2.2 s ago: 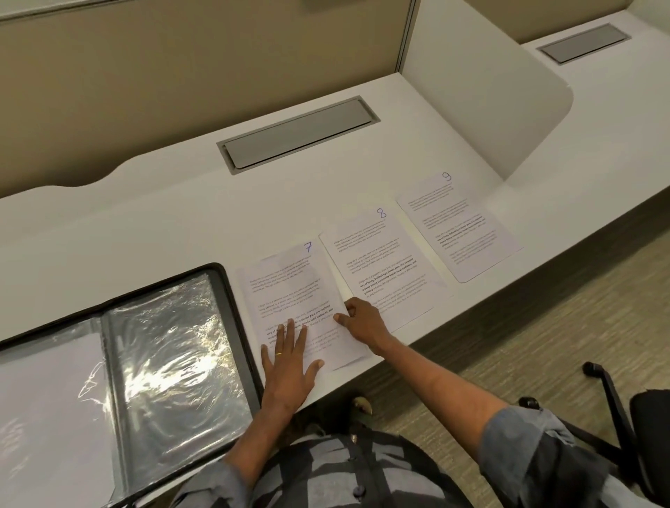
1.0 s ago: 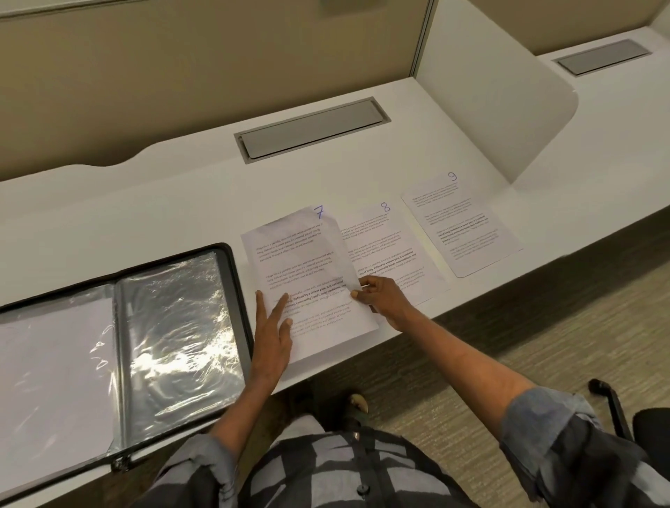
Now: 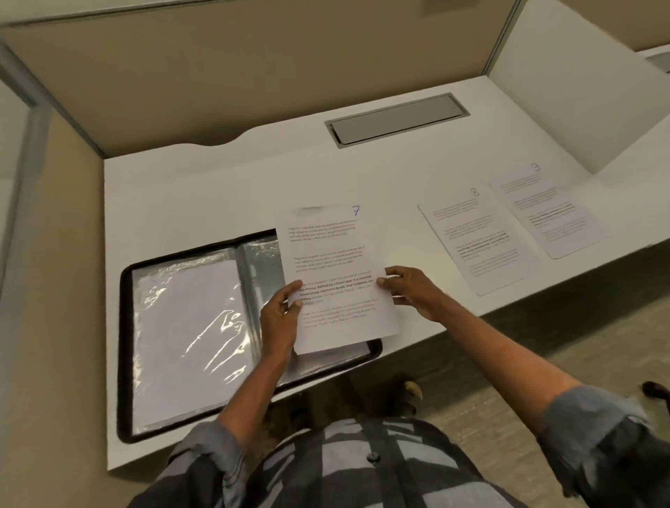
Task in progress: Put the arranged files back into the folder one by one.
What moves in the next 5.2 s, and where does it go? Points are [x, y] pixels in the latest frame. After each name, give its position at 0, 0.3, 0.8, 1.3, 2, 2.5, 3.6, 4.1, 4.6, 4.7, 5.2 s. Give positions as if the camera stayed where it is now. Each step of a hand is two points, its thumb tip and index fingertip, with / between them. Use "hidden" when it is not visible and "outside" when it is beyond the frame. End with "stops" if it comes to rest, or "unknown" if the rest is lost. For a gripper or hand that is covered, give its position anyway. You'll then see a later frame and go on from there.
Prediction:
printed sheet marked 7: [335, 277] [299, 273] [287, 229] [287, 167] [271, 154] [254, 152] [271, 178] [275, 181] [271, 179] stops
clear plastic sleeve: [267, 278] [267, 278] [267, 278] [267, 278] [288, 274] [289, 274] [294, 283] stops
left hand: [298, 302]/[299, 285] [262, 299]/[254, 273] [238, 262]/[235, 251] [266, 268]/[266, 252] [277, 249]/[271, 235] [273, 236]/[275, 239] [259, 246]/[253, 243] [257, 244]/[251, 243] [258, 241]/[256, 241] stops
right hand: [376, 281]/[374, 277] [340, 282]/[339, 278] [325, 235]/[323, 234] [319, 185]/[318, 183] [300, 184]/[299, 181] [288, 179]/[287, 176] [304, 190]/[303, 190] stops

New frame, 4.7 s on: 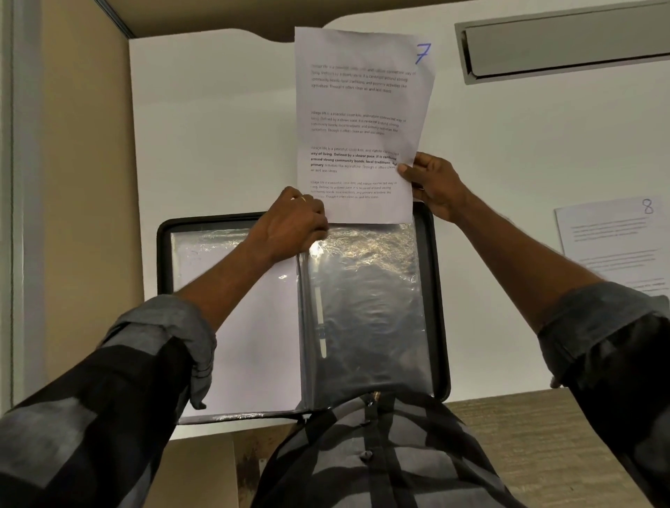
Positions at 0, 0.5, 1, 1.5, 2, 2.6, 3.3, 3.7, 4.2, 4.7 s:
printed sheet marked 7: [360, 131] [364, 125] [358, 132] [362, 140] [356, 141] [350, 160] [346, 173] [350, 213] [362, 282] [364, 314]
left hand: [324, 231]/[323, 229] [321, 227]/[318, 226] [328, 232]/[319, 224] [330, 231]/[325, 228] [328, 236]/[315, 225] [311, 193]/[293, 171] [304, 212]/[290, 188] [317, 253]/[314, 228] [362, 328]/[352, 286] [386, 362]/[371, 314]
right hand: [398, 170]/[394, 162] [402, 166]/[397, 156] [400, 168]/[396, 158] [402, 172]/[398, 163] [400, 172]/[395, 162] [397, 186]/[391, 180] [341, 107]/[333, 102] [339, 157]/[334, 157] [355, 221]/[346, 222] [349, 254]/[344, 255]

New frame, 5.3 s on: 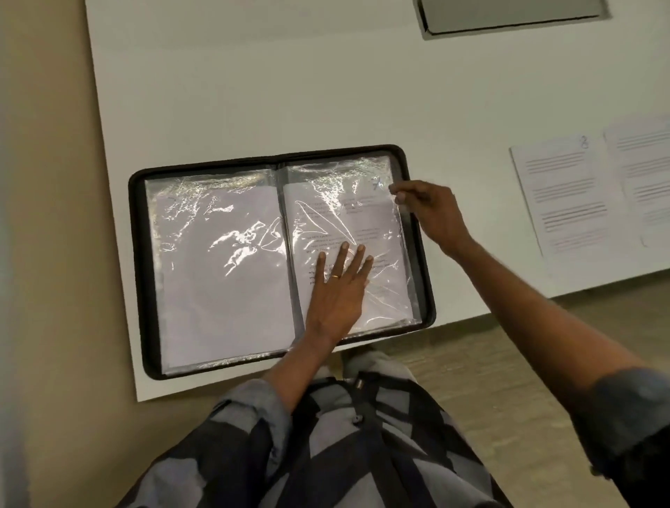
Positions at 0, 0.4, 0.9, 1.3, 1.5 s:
printed sheet marked 7: [349, 255] [336, 253] [238, 265] [223, 274] [222, 278]
clear plastic sleeve: [349, 248] [339, 248] [238, 258] [223, 269] [221, 272]
left hand: [360, 283]/[368, 256] [349, 272]/[347, 253] [209, 285]/[211, 259] [177, 322]/[156, 285] [193, 325]/[181, 299]
right hand: [403, 204]/[395, 197] [401, 271]/[400, 255] [245, 313]/[248, 263] [221, 336]/[210, 290] [226, 339]/[214, 296]

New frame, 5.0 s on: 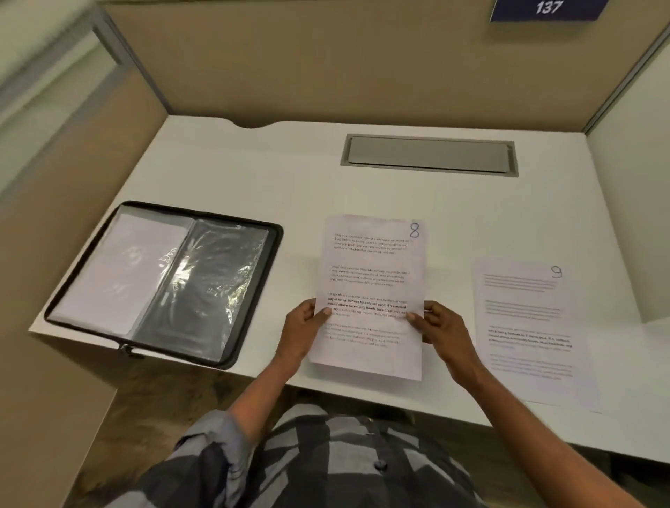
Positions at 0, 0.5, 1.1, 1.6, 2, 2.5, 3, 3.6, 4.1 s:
printed sheet marked 8: [372, 295] [265, 249] [222, 205] [253, 153] [247, 153] [235, 152] [231, 159] [227, 156] [236, 150]
clear plastic sleeve: [201, 288] [201, 288] [201, 288] [201, 288] [203, 280] stops
left hand: [326, 308]/[326, 300] [234, 269]/[237, 261] [188, 229]/[194, 222] [212, 234]/[213, 219] [218, 227]/[218, 226] [213, 231]/[213, 228] [210, 225]/[211, 224] [211, 224]/[213, 224] [214, 227]/[222, 230]
right hand: [405, 312]/[406, 304] [303, 264]/[307, 257] [256, 226]/[261, 224] [272, 187]/[278, 184] [264, 182]/[272, 181] [253, 178]/[259, 176] [251, 188]/[257, 184] [245, 185]/[253, 183] [251, 179]/[258, 176]

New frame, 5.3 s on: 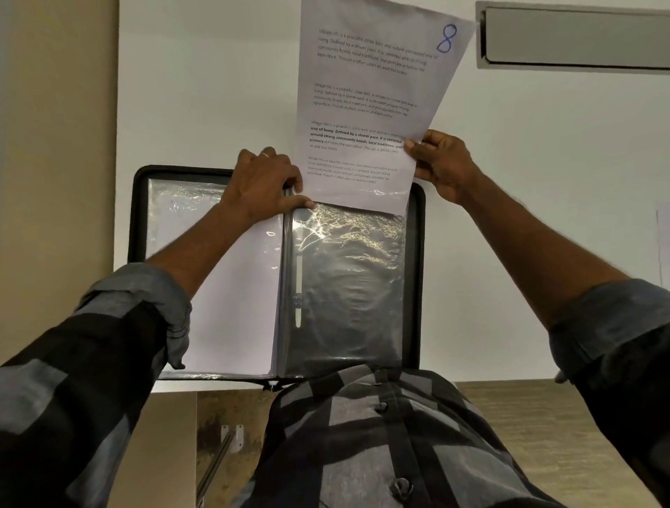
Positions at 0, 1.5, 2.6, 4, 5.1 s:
printed sheet marked 8: [368, 110] [360, 180] [349, 282] [321, 288] [211, 290]
clear plastic sleeve: [348, 285] [344, 281] [344, 281] [329, 315] [212, 286]
left hand: [314, 204]/[294, 190] [340, 224]/[330, 185] [369, 316]/[356, 272] [335, 367]/[332, 319] [235, 367]/[227, 329]
right hand: [404, 147]/[402, 141] [356, 109]/[351, 111] [341, 217]/[335, 219] [316, 381]/[319, 325] [261, 361]/[280, 321]

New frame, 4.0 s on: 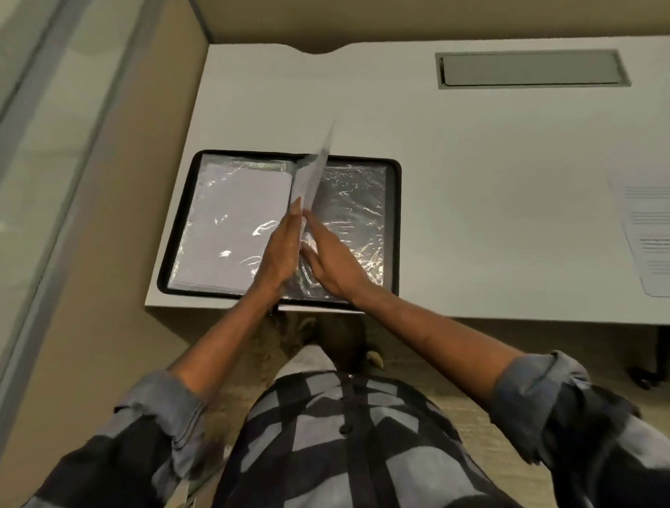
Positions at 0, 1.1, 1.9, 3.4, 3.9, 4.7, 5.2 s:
printed sheet marked 8: [310, 204] [237, 223] stops
printed sheet marked 9: [646, 230] [646, 230] [646, 230] [646, 230] [634, 236] [646, 220] [626, 224]
clear plastic sleeve: [310, 204] [238, 220] stops
left hand: [304, 206]/[309, 198] [242, 280]/[240, 253] [415, 294]/[413, 253] outside [659, 271]/[661, 240] [664, 239]/[624, 210] [628, 235]/[615, 225]
right hand: [296, 244]/[302, 211] [261, 270]/[280, 245] [430, 299]/[464, 274] outside outside outside outside

